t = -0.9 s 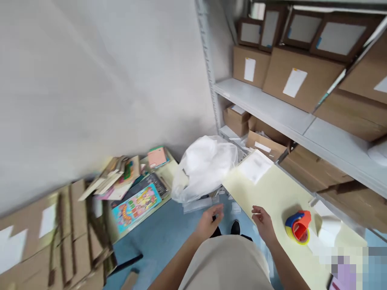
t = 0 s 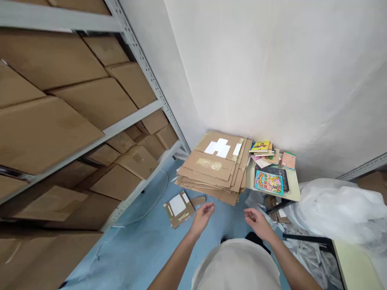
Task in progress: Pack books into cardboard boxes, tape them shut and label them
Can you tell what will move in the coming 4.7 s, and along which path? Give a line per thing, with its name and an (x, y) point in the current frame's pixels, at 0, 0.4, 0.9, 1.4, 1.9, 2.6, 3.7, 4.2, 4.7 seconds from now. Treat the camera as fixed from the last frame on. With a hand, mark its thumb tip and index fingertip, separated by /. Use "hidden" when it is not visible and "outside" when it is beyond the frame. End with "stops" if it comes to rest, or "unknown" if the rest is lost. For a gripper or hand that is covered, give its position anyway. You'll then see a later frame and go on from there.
brown cardboard box with white labels: (215, 157) (215, 157) (216, 160) (213, 162) (209, 169) (322, 251) outside outside outside
left hand: (217, 206)/(215, 204) (213, 176)/(214, 178) (210, 170)/(213, 175) (203, 172)/(202, 175) (175, 166)/(171, 170) (321, 204)/(310, 195) outside outside unknown
right hand: (245, 218)/(243, 213) (230, 181)/(232, 176) (227, 175)/(230, 173) (224, 170)/(229, 169) (231, 200)/(245, 190) outside unknown

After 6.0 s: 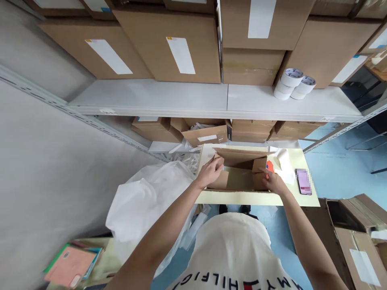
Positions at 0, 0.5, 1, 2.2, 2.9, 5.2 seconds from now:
brown cardboard box with white labels: (238, 170) (238, 175) (241, 177) (236, 178) (239, 172) (236, 155)
blue and orange tape dispenser: (270, 168) (270, 168) (270, 168) (270, 168) (270, 168) (261, 147)
left hand: (222, 166)/(224, 159) (220, 170)/(219, 162) (223, 169)/(221, 163) (216, 182)/(201, 162) (218, 167)/(212, 155) (224, 157)/(214, 147)

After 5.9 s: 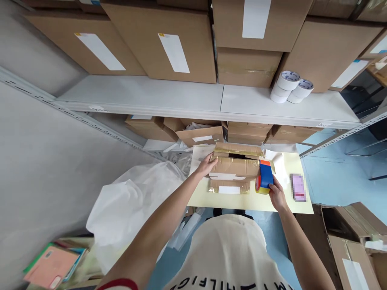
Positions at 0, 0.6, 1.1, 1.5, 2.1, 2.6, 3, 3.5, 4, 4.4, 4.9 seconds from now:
brown cardboard box with white labels: (235, 168) (236, 171) (231, 171) (230, 168) (230, 168) (233, 167) (235, 166) (241, 164) stops
blue and orange tape dispenser: (264, 176) (278, 180) (251, 161) (252, 161) (259, 161) (258, 162) (260, 160) (275, 167) (279, 173) (270, 175) (279, 190)
left hand: (218, 160)/(216, 153) (221, 169)/(230, 162) (229, 165)/(233, 157) (241, 156)/(241, 161) (212, 159)/(210, 163) unknown
right hand: (269, 184)/(268, 173) (288, 188)/(286, 182) (256, 152)/(260, 157) (258, 153)/(259, 157) (261, 156)/(266, 160) (260, 156)/(265, 161) (259, 158)/(269, 163) (276, 165)/(285, 169) (277, 170)/(285, 175) (267, 172)/(272, 174) (275, 200)/(275, 193)

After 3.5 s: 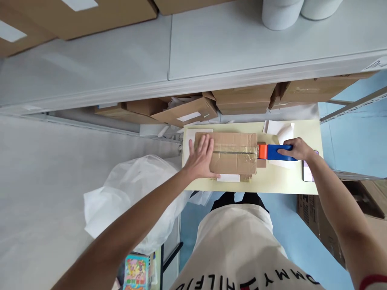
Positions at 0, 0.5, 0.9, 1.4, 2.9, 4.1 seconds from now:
brown cardboard box with white labels: (226, 155) (225, 152) (224, 153) (223, 158) (220, 188) (229, 162)
blue and orange tape dispenser: (276, 152) (284, 157) (270, 160) (283, 173) (281, 179) (281, 179)
left hand: (224, 177)/(219, 140) (251, 175)/(258, 154) (260, 180)/(262, 155) (234, 171)/(227, 145) (159, 146)/(195, 143) (210, 183)/(203, 149)
right hand: (278, 151)/(290, 154) (280, 154)/(291, 159) (266, 156)/(273, 158) (276, 186)/(277, 176) (275, 150)/(260, 151) (251, 183)/(262, 157)

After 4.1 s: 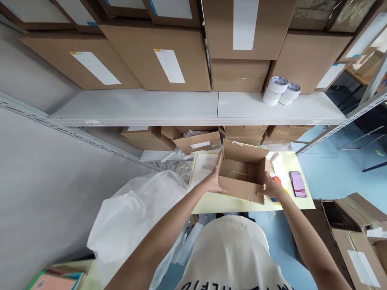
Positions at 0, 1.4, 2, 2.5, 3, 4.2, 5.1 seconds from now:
brown cardboard box with white labels: (243, 172) (249, 168) (244, 170) (241, 172) (242, 172) (239, 176) (235, 173)
book wrapped in white foam: (204, 168) (204, 170) (248, 153) (242, 168) (238, 169) (238, 169) hidden
left hand: (227, 191)/(219, 165) (196, 174)/(197, 172) (232, 153)/(232, 151) (238, 164)/(240, 162) (217, 176)/(204, 172) (208, 194)/(217, 181) (212, 178)/(214, 168)
right hand: (259, 191)/(264, 171) (232, 194)/(224, 178) unknown

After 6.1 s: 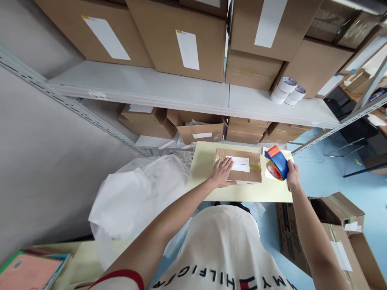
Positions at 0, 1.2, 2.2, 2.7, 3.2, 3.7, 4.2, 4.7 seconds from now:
blue and orange tape dispenser: (276, 163) (255, 163) (254, 165) (258, 164) (272, 168) (271, 172) (276, 177) (280, 181)
left hand: (236, 183)/(235, 162) (223, 158)/(221, 162) (222, 171)/(212, 157) (228, 187)/(222, 157) (251, 190)/(244, 163) (260, 185)/(258, 171) (249, 173)/(240, 159) (217, 165)/(217, 168)
right hand: (284, 158)/(282, 167) (255, 156)/(263, 163) (255, 155)/(265, 164) (260, 160)/(271, 164) (269, 167)/(276, 171) (267, 172)/(273, 174) (274, 184)/(272, 183) (255, 190)/(259, 168)

